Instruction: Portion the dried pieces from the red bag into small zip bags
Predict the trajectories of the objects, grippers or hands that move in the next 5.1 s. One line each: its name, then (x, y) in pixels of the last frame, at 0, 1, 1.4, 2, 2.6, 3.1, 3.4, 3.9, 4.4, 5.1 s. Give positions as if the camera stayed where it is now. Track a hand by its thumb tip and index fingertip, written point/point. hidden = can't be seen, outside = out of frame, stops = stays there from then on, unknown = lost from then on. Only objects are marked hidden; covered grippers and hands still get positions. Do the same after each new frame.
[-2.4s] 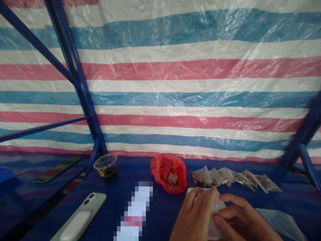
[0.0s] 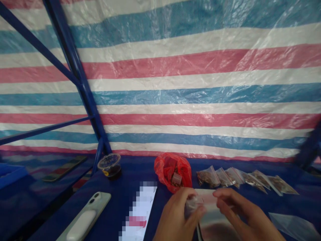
small clear zip bag: (192, 206) (181, 191) (176, 187) (174, 182) (171, 186) (176, 190) (178, 192) (176, 191) (179, 195) (179, 193)
small clear scoop cup: (177, 179) hidden hidden hidden (178, 169) (179, 184) (179, 187) (178, 187) (180, 190) (185, 185)
left hand: (200, 206)/(198, 198) (187, 193)/(183, 189) (186, 181)/(183, 183) (181, 177)/(180, 177) (179, 185)/(175, 182) (180, 188)/(180, 184) (183, 192)/(181, 180) (186, 189)/(183, 180) (187, 197)/(182, 177) (189, 194)/(189, 189)
right hand: (212, 200)/(209, 196) (178, 169)/(177, 163) (183, 170)/(177, 173) (186, 177)/(177, 176) (180, 174)/(175, 171) (185, 189)/(172, 186) (189, 189)/(174, 186) (188, 188)/(176, 189) (188, 195)/(180, 195) (188, 187)/(185, 185)

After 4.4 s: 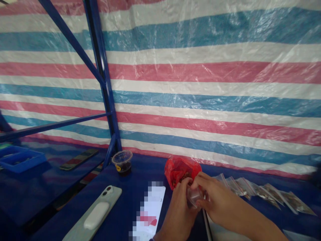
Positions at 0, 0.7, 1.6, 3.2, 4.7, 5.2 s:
small clear zip bag: (192, 199) (192, 197) (188, 189) hidden (178, 185) (187, 198)
small clear scoop cup: (196, 193) (202, 189) hidden hidden (194, 179) (197, 191)
left hand: (200, 202)/(195, 181) (203, 199)/(202, 194) (195, 182)/(193, 185) unknown
right hand: (202, 200)/(195, 198) (203, 192)/(201, 190) (196, 178)/(189, 174) (202, 178)/(190, 177) (199, 182)/(191, 177) (197, 193)/(192, 187)

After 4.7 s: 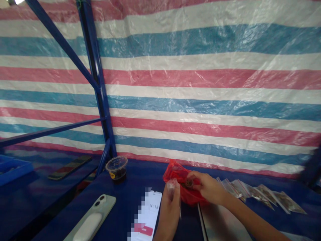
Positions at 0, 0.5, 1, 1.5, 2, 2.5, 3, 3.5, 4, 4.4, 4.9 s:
small clear zip bag: (174, 191) (183, 203) (187, 210) (184, 208) (179, 195) (176, 192) (172, 190) (172, 192) (175, 195) (176, 200) (181, 205)
small clear scoop cup: (190, 183) (192, 196) (191, 202) (191, 183) (189, 184) (187, 185) (188, 184) (188, 187) (188, 185) (183, 193) (185, 200)
left hand: (179, 182)/(180, 181) (191, 205)/(188, 194) (195, 210)/(194, 201) (192, 211)/(188, 200) (188, 189)/(182, 189) (180, 194)/(178, 191) (175, 192)/(172, 186) (176, 195)/(173, 188) (180, 194)/(177, 190) (181, 194)/(184, 193) (190, 203)/(186, 194)
right hand: (195, 186)/(187, 181) (192, 198)/(187, 192) (200, 205)/(184, 206) (195, 185)/(185, 184) (193, 185)/(186, 181) (200, 186)/(187, 181) (196, 188)/(186, 183) (196, 192)/(184, 188) (192, 190)/(187, 185) (188, 196)/(183, 193) (189, 207)/(179, 202)

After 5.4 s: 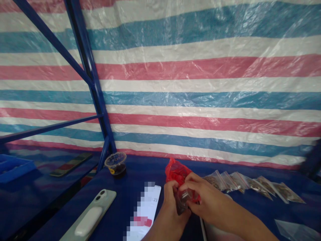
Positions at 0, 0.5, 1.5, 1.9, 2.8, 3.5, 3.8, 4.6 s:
small clear zip bag: (181, 202) (178, 200) (187, 212) (185, 211) (181, 203) (177, 201) (175, 196) (176, 191)
small clear scoop cup: (186, 195) (187, 194) (190, 178) (190, 176) (185, 168) (183, 169) (187, 152) (192, 163)
red plastic bag of dried pieces: (180, 175) (180, 175) (180, 175) (180, 175) (180, 175) (177, 177) (175, 164) (177, 172)
left hand: (191, 206)/(182, 188) (190, 207)/(183, 185) (194, 210)/(194, 205) (194, 210)/(189, 204) (189, 195)/(187, 190) (182, 186)/(183, 192) (180, 182)/(180, 186) (180, 188)/(181, 188)
right hand: (193, 202)/(181, 201) (193, 197)/(185, 198) (191, 184)/(186, 176) (187, 176)/(184, 175) (183, 167)/(182, 169) (181, 171)/(180, 173) (183, 155)/(180, 153) (189, 164)/(188, 160)

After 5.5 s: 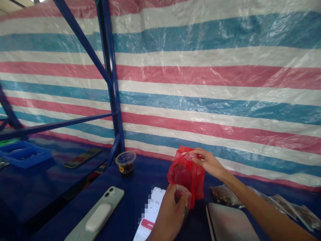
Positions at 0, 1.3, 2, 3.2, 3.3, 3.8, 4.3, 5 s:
small clear zip bag: (184, 200) (187, 200) (187, 203) (189, 198) (190, 198) (186, 197) stops
small clear scoop cup: (193, 157) (206, 170) hidden hidden hidden hidden (194, 187) (197, 187)
red plastic bag of dried pieces: (187, 173) (194, 176) (210, 178) stops
left hand: (187, 191)/(189, 194) (190, 189)/(186, 179) (191, 196)/(192, 189) (192, 186)/(192, 184) (194, 187)/(194, 186) (188, 184)/(186, 183) (187, 185)/(185, 184) (186, 183)/(184, 182)
right hand: (189, 161)/(186, 161) (208, 168)/(201, 161) (197, 181)/(188, 176) (208, 183)/(196, 177) (206, 184)/(196, 175) (201, 182)/(189, 175) (205, 187)/(192, 181) (206, 192)/(194, 185)

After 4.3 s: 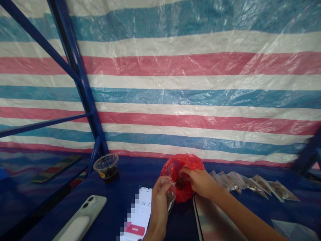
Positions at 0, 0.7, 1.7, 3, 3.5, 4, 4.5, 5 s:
small clear zip bag: (170, 194) (170, 194) (169, 192) (172, 187) (174, 190) (176, 192) (176, 193) (171, 191)
small clear scoop cup: (181, 181) (184, 180) (185, 182) (184, 171) (181, 181) (179, 185) (179, 187) (183, 173)
left hand: (172, 181)/(171, 180) (170, 180)/(169, 178) (169, 177)/(167, 178) (176, 185)/(171, 172) (182, 192)/(179, 181) (187, 193)/(184, 184) (187, 191)/(184, 186) (185, 196)/(176, 183)
right hand: (192, 180)/(179, 176) (193, 184)/(181, 180) (191, 186)/(181, 180) (186, 175)/(180, 172) (187, 184)/(178, 185) (184, 188)/(176, 190) (187, 190)/(174, 193) (185, 176)/(177, 173)

